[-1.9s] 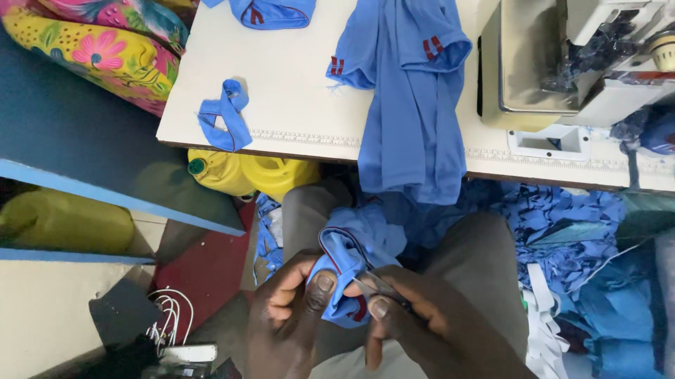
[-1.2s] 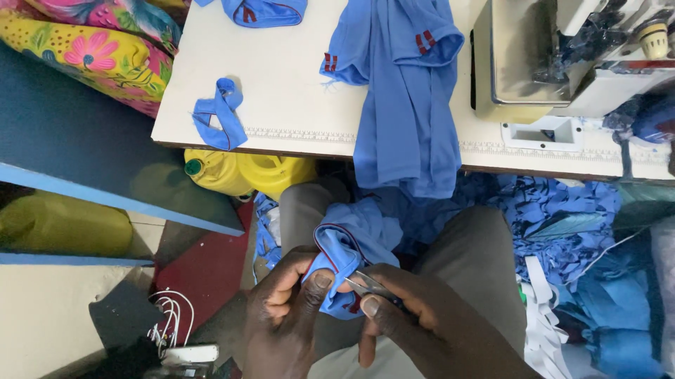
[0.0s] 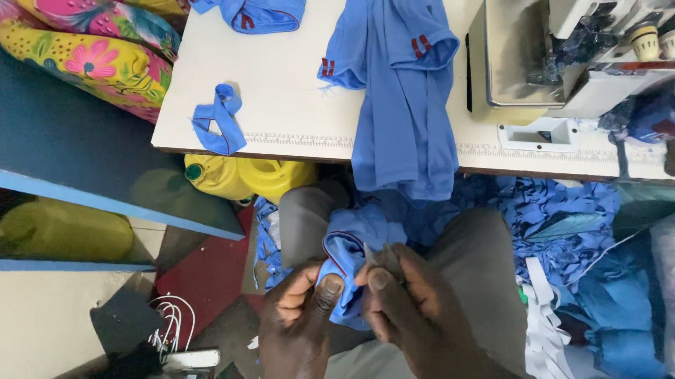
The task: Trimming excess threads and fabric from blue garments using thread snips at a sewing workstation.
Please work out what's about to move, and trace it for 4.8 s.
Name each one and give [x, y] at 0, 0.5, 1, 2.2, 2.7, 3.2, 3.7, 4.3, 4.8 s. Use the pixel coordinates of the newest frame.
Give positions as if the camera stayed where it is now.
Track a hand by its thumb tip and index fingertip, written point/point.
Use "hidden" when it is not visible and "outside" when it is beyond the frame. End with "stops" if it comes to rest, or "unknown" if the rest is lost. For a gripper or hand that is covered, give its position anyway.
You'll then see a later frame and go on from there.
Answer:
blue garment with red trim: [351, 251] [349, 249] [346, 251] [348, 251] [352, 257] [343, 267] [333, 252] [336, 244] [336, 245]
metal thread snips: [382, 262] [366, 287] [363, 287] [366, 286] [408, 259] [378, 245] [356, 266] [354, 273] [353, 276]
left hand: [335, 279]/[347, 270] [325, 269]/[341, 269] [322, 270]/[336, 266] [325, 270]/[338, 267] [332, 274]/[346, 275] [339, 287]/[339, 290] [307, 264]/[320, 257] [317, 270]/[325, 276] [319, 272]/[330, 279]
right hand: [375, 274]/[358, 286] [360, 303]/[345, 318] [357, 302]/[324, 295] [357, 300]/[331, 305] [377, 259]/[373, 273] [353, 253]/[344, 248] [355, 275]/[335, 278] [346, 284]/[335, 293] [342, 286]/[346, 314]

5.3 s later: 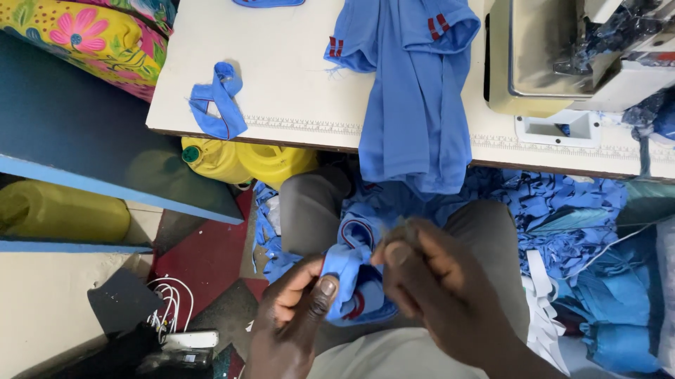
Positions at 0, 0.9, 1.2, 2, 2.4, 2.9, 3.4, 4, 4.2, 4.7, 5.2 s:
blue garment with red trim: [353, 259] [355, 246] [357, 247] [355, 278] [349, 275] [355, 254] [360, 251] [363, 252] [359, 250] [351, 249] [356, 252]
metal thread snips: [399, 236] [375, 290] [376, 291] [387, 250] [382, 246] [369, 284] [374, 288] [373, 283] [380, 266] [375, 285] [379, 288]
left hand: [333, 280]/[345, 265] [327, 275]/[342, 276] [329, 275]/[345, 282] [341, 292]/[345, 297] [332, 276]/[343, 273] [325, 265]/[337, 273] [330, 267]/[345, 274] [339, 271]/[352, 279] [339, 279]/[348, 269] [333, 282]/[320, 252] [339, 285]/[324, 270]
right hand: [393, 250]/[376, 269] [360, 300]/[362, 324] [359, 300]/[370, 326] [364, 262]/[361, 261] [360, 258]/[354, 255] [366, 297]/[344, 296] [360, 301]/[338, 301] [361, 291]/[369, 319] [369, 276]/[369, 301] [366, 294]/[358, 317] [370, 299]/[362, 324]

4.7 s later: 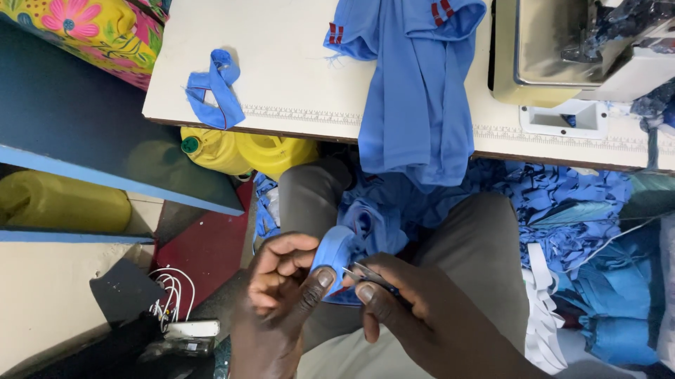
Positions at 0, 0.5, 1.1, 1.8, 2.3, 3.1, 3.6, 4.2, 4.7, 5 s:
blue garment with red trim: [348, 240] [353, 243] [356, 244] [371, 255] [355, 266] [352, 241] [353, 242] [356, 250] [358, 241] [358, 240]
metal thread snips: [371, 277] [375, 281] [376, 283] [501, 198] [388, 234] [373, 276] [373, 281] [411, 238] [386, 285] [384, 286]
left hand: [329, 273]/[317, 243] [335, 277]/[320, 262] [335, 281]/[319, 265] [346, 293]/[332, 270] [347, 276]/[343, 265] [329, 276]/[337, 261] [333, 275]/[344, 272] [344, 286]/[357, 273] [341, 283]/[324, 254] [340, 283]/[323, 260]
right hand: [362, 286]/[355, 309] [366, 291]/[358, 317] [364, 293]/[367, 326] [460, 217]/[472, 239] [363, 246]/[372, 261] [365, 290]/[344, 293] [363, 294]/[345, 302] [407, 256]/[384, 267] [372, 293]/[357, 309] [371, 296]/[354, 307]

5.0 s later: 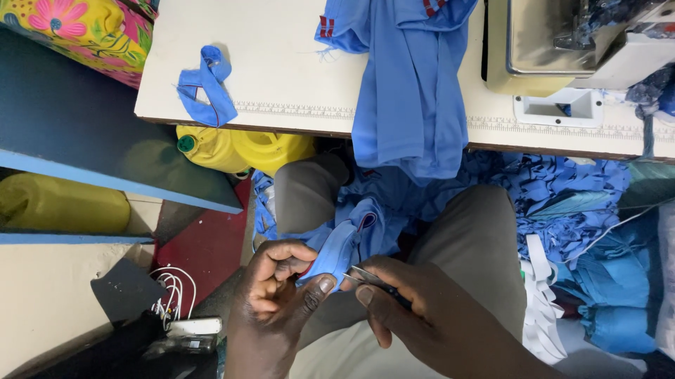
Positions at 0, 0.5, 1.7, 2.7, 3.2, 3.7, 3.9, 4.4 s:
metal thread snips: [373, 281] [375, 282] [404, 209] [374, 270] [369, 271] [378, 241] [379, 251] [374, 267]
left hand: [331, 279]/[314, 256] [334, 280]/[317, 257] [330, 271]/[333, 257] [335, 263]/[349, 266] [339, 267]/[342, 282] [345, 267]/[359, 260] [333, 265]/[333, 247] [338, 269]/[313, 247]
right hand: [360, 291]/[345, 302] [352, 289]/[364, 321] [396, 219]/[371, 215] [364, 279]/[364, 303] [355, 279]/[372, 316] [370, 254]/[364, 276] [372, 263]/[353, 270] [363, 276]/[354, 298]

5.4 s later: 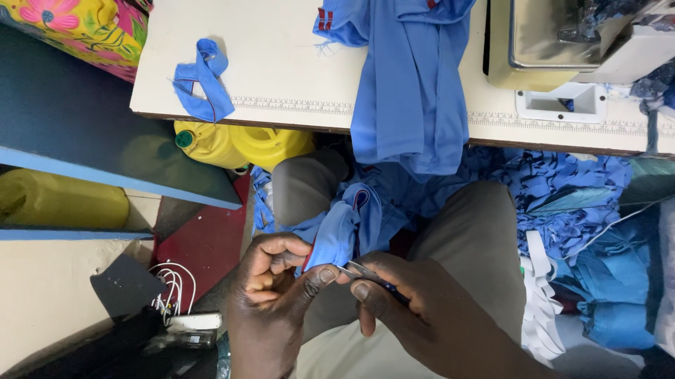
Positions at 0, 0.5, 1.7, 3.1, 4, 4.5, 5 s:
blue garment with red trim: [344, 223] [343, 224] [349, 226] [346, 229] [350, 222] [351, 227] [348, 241]
metal thread snips: [369, 276] [368, 276] hidden [407, 246] [370, 264] [379, 239] [386, 223]
left hand: [334, 269]/[306, 250] [332, 268]/[308, 254] [322, 257]/[333, 259] [320, 255]/[336, 243] [329, 260]/[317, 242] [344, 267]/[333, 244] [345, 256]/[341, 235]
right hand: [356, 286]/[363, 320] [355, 285]/[364, 321] [412, 252]/[384, 254] [396, 249]/[376, 261] [357, 274]/[354, 294] [367, 250]/[374, 280] [364, 232]/[372, 246]

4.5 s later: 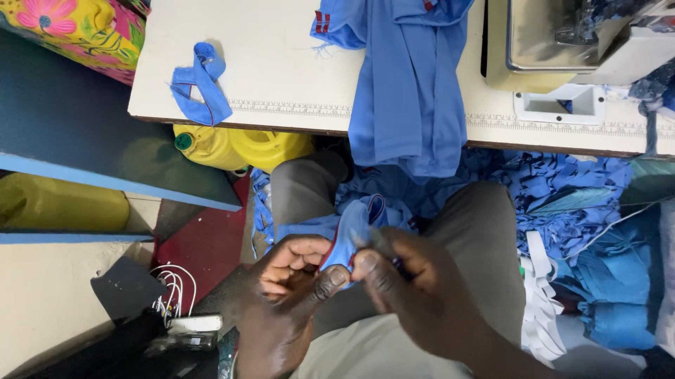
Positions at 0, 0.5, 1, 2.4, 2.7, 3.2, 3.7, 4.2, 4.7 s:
blue garment with red trim: [350, 232] [346, 247] [341, 229] [350, 226] [338, 228] [342, 220] [341, 218] [342, 219] [356, 227]
metal thread snips: [378, 245] [384, 228] [409, 206] [369, 255] [371, 234] [363, 254] [361, 252] [360, 246] [500, 148]
left hand: [343, 272]/[332, 249] [344, 261]/[340, 240] [316, 245]/[325, 260] [333, 252]/[341, 267] [326, 253]/[341, 229] [324, 253]/[318, 230] [324, 252]/[320, 230] [329, 252]/[331, 237] [329, 247]/[332, 250]
right hand: [365, 257]/[373, 285] [362, 238]/[370, 251] [396, 216]/[372, 215] [357, 265]/[353, 296] [370, 246]/[350, 259] [357, 264]/[350, 289] [354, 263]/[337, 279] [352, 257]/[362, 288] [484, 164]/[461, 188]

